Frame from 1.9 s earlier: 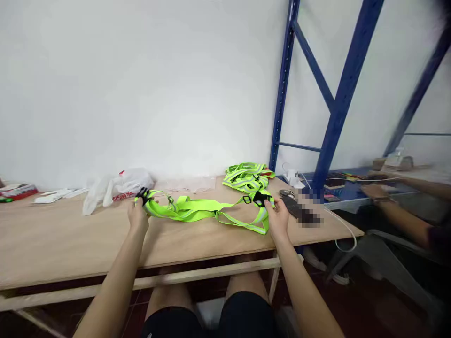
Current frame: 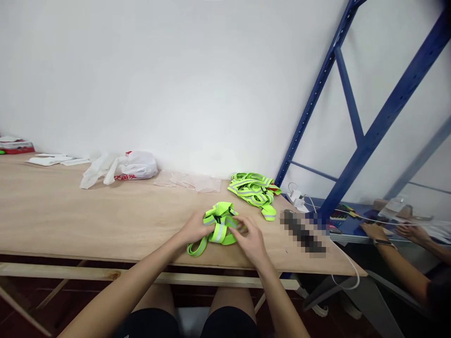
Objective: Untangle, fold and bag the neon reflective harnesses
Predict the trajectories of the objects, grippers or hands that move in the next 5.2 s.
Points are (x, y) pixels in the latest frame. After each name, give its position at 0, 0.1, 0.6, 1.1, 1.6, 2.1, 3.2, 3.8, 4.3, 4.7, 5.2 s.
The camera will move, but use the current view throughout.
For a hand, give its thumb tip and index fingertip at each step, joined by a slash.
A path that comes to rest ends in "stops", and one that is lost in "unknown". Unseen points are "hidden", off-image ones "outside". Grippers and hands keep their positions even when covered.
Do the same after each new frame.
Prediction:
neon green reflective harness: (220, 223) (221, 228) (220, 213) (258, 154) (250, 183) (250, 183) (246, 186) (235, 193) (207, 207) (206, 208) (202, 206)
left hand: (219, 226)/(223, 221) (220, 231)/(225, 227) (219, 203)/(220, 189) (200, 208)/(199, 199) (193, 204)/(193, 200) (187, 208)/(187, 205) (185, 208)/(187, 205) (183, 195)/(186, 195) (189, 203)/(189, 207) (189, 203)/(176, 213) (140, 184)/(157, 190)
right hand: (231, 228)/(230, 216) (234, 226)/(240, 205) (214, 210)/(217, 205) (256, 159)/(267, 151) (239, 200)/(237, 192) (242, 211)/(241, 209) (237, 207)/(237, 193) (201, 225)/(194, 208) (168, 242)/(156, 237) (220, 211)/(217, 200) (229, 211)/(229, 207)

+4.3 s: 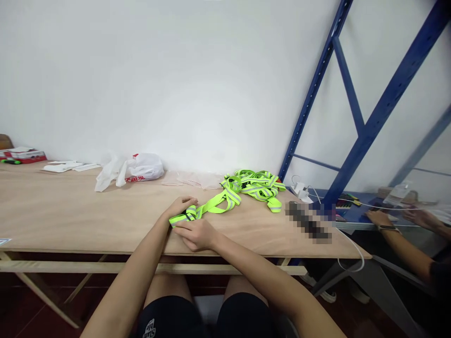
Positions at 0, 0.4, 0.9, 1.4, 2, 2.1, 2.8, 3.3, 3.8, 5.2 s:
neon green reflective harness: (215, 202) (214, 203) (209, 202) (215, 199) (215, 200) (216, 200) (219, 207) (221, 206) (221, 209) (220, 200)
left hand: (198, 200)/(198, 203) (198, 200)/(186, 209) (151, 184)/(167, 189) (147, 190)/(150, 185) (131, 186)/(145, 183) (130, 187)/(142, 185) (153, 187)/(152, 189) (214, 212)/(220, 204) (221, 229)/(226, 227) (201, 192)/(196, 197)
right hand: (182, 235)/(171, 232) (227, 206)/(224, 196) (236, 206)/(235, 201) (252, 198)/(255, 191) (268, 191)/(255, 192) (271, 193)/(257, 193) (262, 197)/(259, 195) (256, 199)/(256, 195) (258, 195)/(257, 195) (259, 189)/(260, 190)

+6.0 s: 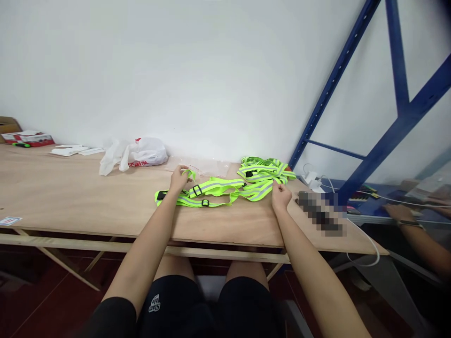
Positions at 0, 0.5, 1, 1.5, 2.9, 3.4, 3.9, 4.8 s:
neon green reflective harness: (222, 190) (221, 189) (223, 192) (233, 189) (213, 183) (211, 177) (206, 188) (217, 194)
left hand: (189, 172)/(188, 168) (195, 178)/(198, 175) (198, 178)/(198, 179) (198, 178)/(191, 182) (112, 119)/(112, 121) (120, 95)/(122, 110) (166, 109)/(171, 108) (231, 162)/(232, 156)
right hand: (272, 180)/(275, 190) (206, 197)/(199, 185) (241, 170)/(238, 177) (272, 172)/(270, 170) unknown

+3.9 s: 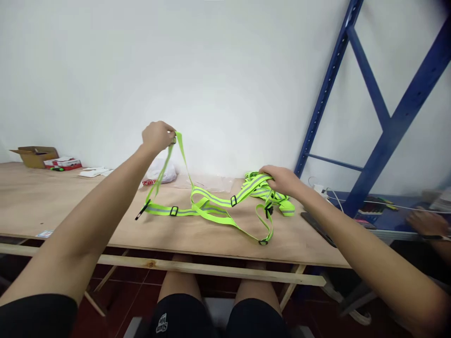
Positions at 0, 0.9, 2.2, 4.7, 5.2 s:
neon green reflective harness: (210, 202) (220, 207) (219, 204) (219, 199) (220, 208)
left hand: (176, 137)/(180, 136) (231, 178)/(232, 173) (219, 177)/(216, 182) (126, 179)/(127, 180) (134, 204)/(130, 209)
right hand: (269, 180)/(258, 178) (232, 179)/(232, 175) (241, 160)/(237, 153) (294, 172)/(292, 174) (283, 186)/(286, 188)

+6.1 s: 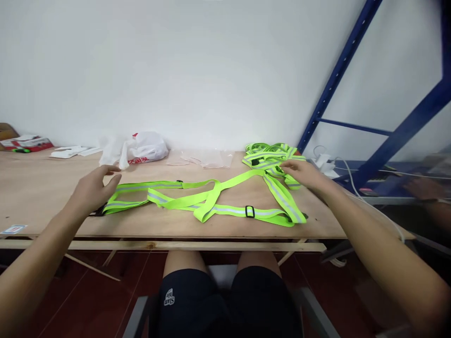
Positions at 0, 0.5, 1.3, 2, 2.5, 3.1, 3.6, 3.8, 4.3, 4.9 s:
left hand: (123, 178)/(120, 174) (187, 220)/(190, 205) (181, 212)/(184, 208) (169, 206)/(174, 204) (173, 197)/(172, 189) (167, 206)/(164, 208) (180, 229)/(181, 215) (190, 238)/(188, 215) (154, 225)/(157, 217) (192, 207)/(184, 206)
right hand: (284, 171)/(280, 170) (300, 227)/(284, 203) (308, 192)/(305, 180) (311, 203)/(311, 196) (317, 200)/(320, 195) (318, 207)/(318, 199) (317, 210)/(320, 197) (274, 222)/(268, 204) (242, 238)/(238, 216) (243, 238)/(238, 216)

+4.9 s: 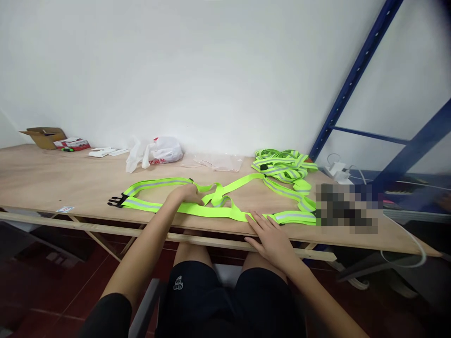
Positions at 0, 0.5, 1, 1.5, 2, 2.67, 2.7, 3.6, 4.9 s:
neon green reflective harness: (219, 198) (217, 195) (215, 195) (217, 193) (226, 196) (230, 198) (230, 198) (226, 199) (216, 199)
left hand: (202, 203)/(195, 202) (192, 183)/(189, 183) (119, 195)/(107, 203) (118, 191)/(111, 198) (186, 188)/(184, 188) (195, 222)/(200, 213) (194, 224)/(200, 213) (191, 229)/(202, 220) (236, 223)/(235, 220)
right hand: (248, 236)/(244, 215) (249, 235)/(245, 216) (250, 234)/(246, 216) (251, 232)/(246, 216) (252, 232)/(246, 216) (253, 233)/(249, 216) (253, 233)/(248, 216) (315, 216)/(327, 222) (254, 219)/(256, 209)

